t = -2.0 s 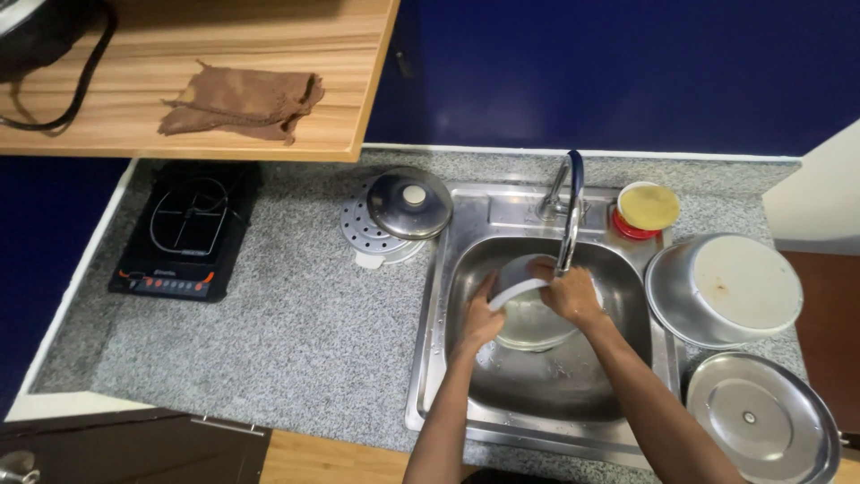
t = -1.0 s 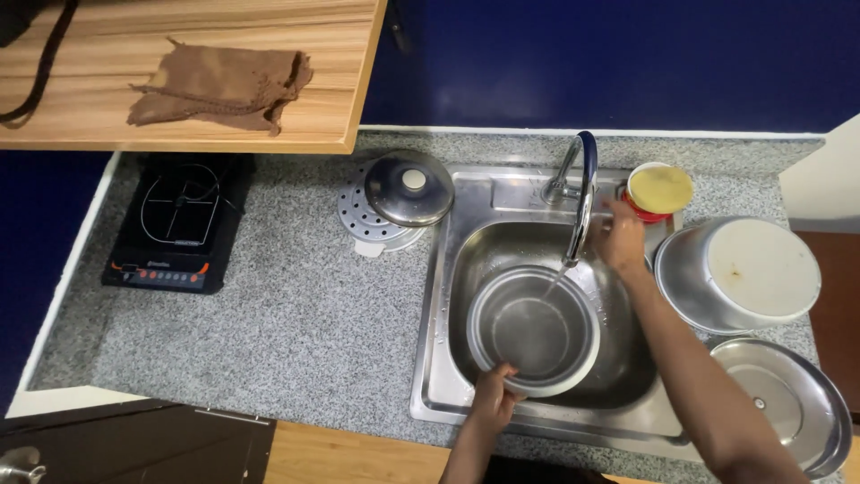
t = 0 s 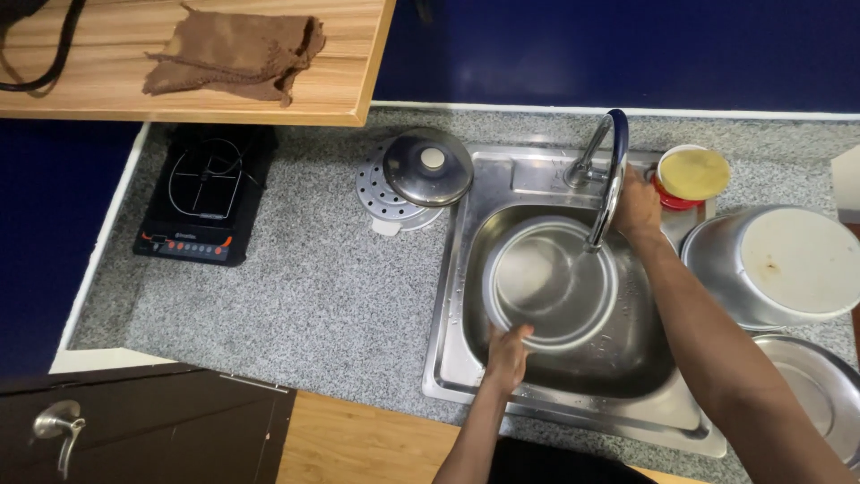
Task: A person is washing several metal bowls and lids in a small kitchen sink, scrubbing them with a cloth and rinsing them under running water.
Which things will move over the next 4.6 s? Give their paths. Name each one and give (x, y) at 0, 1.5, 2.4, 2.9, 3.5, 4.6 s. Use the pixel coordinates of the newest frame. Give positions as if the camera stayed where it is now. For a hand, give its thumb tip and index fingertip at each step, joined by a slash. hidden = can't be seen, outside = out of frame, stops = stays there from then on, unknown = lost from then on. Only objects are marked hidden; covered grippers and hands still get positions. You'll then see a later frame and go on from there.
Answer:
aluminium rice cooker pot: (550, 284) (587, 300) (556, 271) (543, 290) (579, 285) (567, 291)
left hand: (536, 321)/(502, 310) (567, 242)/(572, 234) (516, 261)/(518, 267) (500, 279)/(512, 288) (539, 261)/(546, 270) (567, 270)/(553, 274)
right hand: (618, 192)/(620, 170) (610, 263)/(625, 289) (554, 271)/(569, 253) (555, 228)/(562, 241) (564, 286)/(573, 260) (581, 255)/(577, 246)

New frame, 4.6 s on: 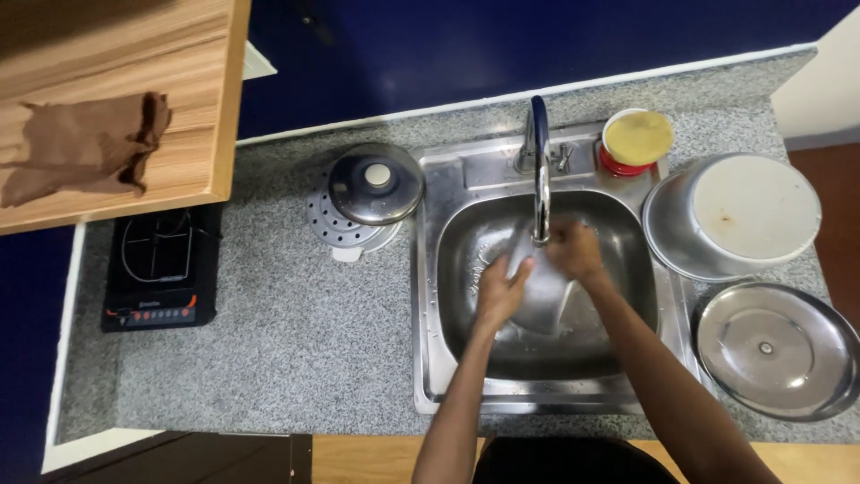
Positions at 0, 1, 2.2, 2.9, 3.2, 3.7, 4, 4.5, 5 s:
aluminium rice cooker pot: (540, 280) (547, 265) (540, 309) (498, 284) (512, 292) (548, 324) (546, 348) (558, 329) (633, 286)
chrome tap handle: (563, 157) (563, 157) (563, 157) (579, 163) (567, 155) stops
left hand: (533, 261)/(523, 265) (536, 297)/(511, 263) (485, 317)/(479, 299) (486, 337)/(463, 317) (505, 349)/(508, 359) (498, 360)/(477, 328) (485, 366)/(482, 349) (486, 331)/(483, 318) (560, 283)/(559, 266)
right hand: (547, 241)/(542, 231) (583, 259)/(581, 241) (565, 214)/(565, 199) (567, 191)/(586, 149) (602, 251)/(554, 258) (600, 314)/(589, 294) (599, 326)/(591, 308) (624, 317)/(613, 321) (713, 273)/(710, 271)

